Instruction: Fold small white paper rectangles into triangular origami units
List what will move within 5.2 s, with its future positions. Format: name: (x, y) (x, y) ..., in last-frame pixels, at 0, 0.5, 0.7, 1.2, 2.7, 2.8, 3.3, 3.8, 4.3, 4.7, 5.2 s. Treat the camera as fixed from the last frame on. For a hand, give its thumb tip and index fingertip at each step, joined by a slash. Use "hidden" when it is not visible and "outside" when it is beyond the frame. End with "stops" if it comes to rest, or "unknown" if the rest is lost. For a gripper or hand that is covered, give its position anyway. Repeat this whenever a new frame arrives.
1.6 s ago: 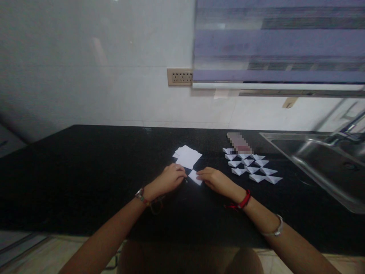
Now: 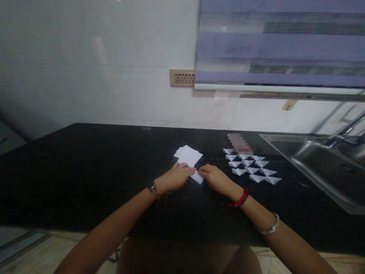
left hand: (187, 175)/(196, 174) (188, 175)/(196, 176) (187, 175)/(195, 175) (187, 175)/(196, 175) (193, 177)/(193, 178) (194, 178)/(195, 177) (195, 179)/(199, 177) (193, 178)/(199, 176) stops
right hand: (205, 176)/(198, 175) (203, 176)/(199, 175) (204, 176)/(201, 178) (213, 180)/(211, 185) (210, 175)/(206, 171) (207, 173)/(204, 167) (209, 174)/(200, 170) (204, 176)/(200, 177) (205, 179)/(200, 180) stops

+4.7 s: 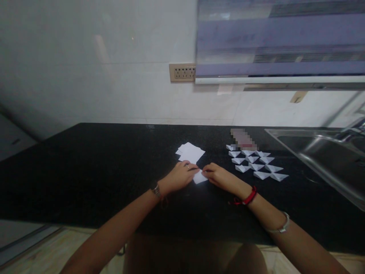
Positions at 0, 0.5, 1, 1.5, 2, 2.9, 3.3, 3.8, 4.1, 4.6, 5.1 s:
left hand: (195, 175)/(201, 172) (194, 175)/(200, 172) (195, 175)/(200, 172) (194, 175)/(200, 172) (194, 174)/(200, 168) (193, 172)/(194, 165) (193, 173)/(197, 173) (194, 175)/(200, 174) (193, 176)/(199, 176) (192, 176)/(197, 174) (192, 175)/(197, 171)
right hand: (207, 176)/(202, 178) (207, 176)/(203, 178) (206, 175)/(203, 175) (214, 177)/(213, 179) (208, 176)/(205, 178) (203, 176)/(200, 175) (203, 176)/(200, 174) (204, 175)/(200, 174) (203, 175)/(198, 171) (203, 175)/(198, 170) (202, 174)/(199, 173)

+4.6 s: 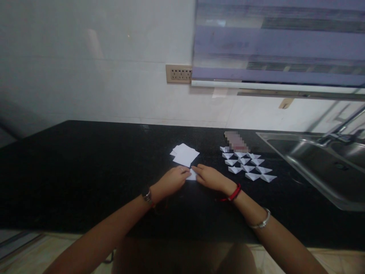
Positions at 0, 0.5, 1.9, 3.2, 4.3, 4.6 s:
left hand: (185, 177)/(191, 176) (186, 176)/(191, 172) (187, 176)/(190, 172) (187, 177)/(192, 170) (187, 176)/(184, 165) (188, 176)/(187, 171)
right hand: (197, 176)/(192, 171) (196, 175)/(193, 174) (196, 177)/(195, 178) stops

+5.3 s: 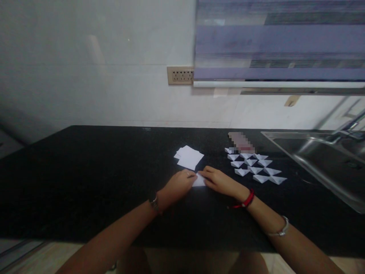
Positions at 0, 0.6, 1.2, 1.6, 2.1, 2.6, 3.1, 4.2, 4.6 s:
left hand: (195, 180)/(197, 179) (193, 188)/(197, 184) (193, 191)/(193, 187) (195, 185)/(195, 184) (194, 183)/(198, 179) (195, 178)/(196, 179) (191, 187)/(196, 184) (190, 188)/(196, 184) (187, 186)/(193, 187)
right hand: (205, 180)/(198, 178) (202, 180)/(199, 180) (202, 188)/(197, 179) (203, 180)/(201, 182) (202, 176)/(201, 180) (203, 178)/(201, 179) (202, 174)/(200, 176) (207, 176)/(204, 170) (210, 171)/(207, 167)

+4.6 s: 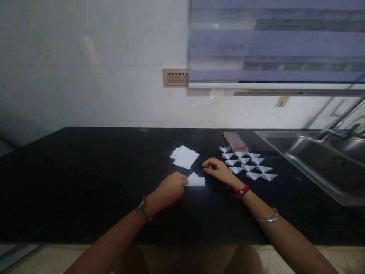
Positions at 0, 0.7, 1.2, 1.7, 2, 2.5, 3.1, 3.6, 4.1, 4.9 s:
left hand: (183, 185)/(189, 186) (184, 186)/(184, 186) (188, 185)/(188, 181) (189, 177)/(190, 179) (186, 180)/(188, 180) (184, 183)/(186, 184) (184, 185)/(194, 180) (184, 185)/(194, 181) (181, 183)/(186, 184) (183, 180)/(186, 182)
right hand: (206, 169)/(203, 166) (201, 185)/(198, 184) (201, 181)/(193, 179) (202, 175)/(200, 178) (202, 178)/(199, 181) (204, 181)/(201, 182) (205, 183)/(197, 182) (210, 178)/(207, 178) (203, 182)/(200, 184) (198, 181)/(197, 180)

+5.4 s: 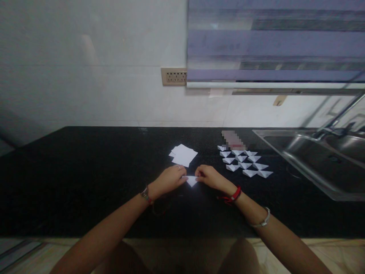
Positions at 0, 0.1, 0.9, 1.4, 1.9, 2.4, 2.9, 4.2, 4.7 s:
white origami paper: (192, 180) (191, 178) (191, 168) (190, 170) (190, 168) (194, 165) (191, 168) (191, 171) (190, 173)
left hand: (187, 178)/(186, 178) (188, 177)/(189, 177) (193, 176)/(192, 173) (188, 173)/(190, 168) (188, 168)/(189, 170) (190, 173)/(190, 176) (186, 170)/(188, 166) (188, 170)/(191, 166) (186, 170)/(187, 171)
right hand: (198, 179)/(197, 179) (198, 177)/(197, 177) (192, 170)/(192, 172) (193, 171)/(191, 169) (193, 168)/(190, 165) (196, 168)/(192, 165) (198, 168)/(192, 164) (197, 169)/(189, 167) (196, 171)/(188, 168)

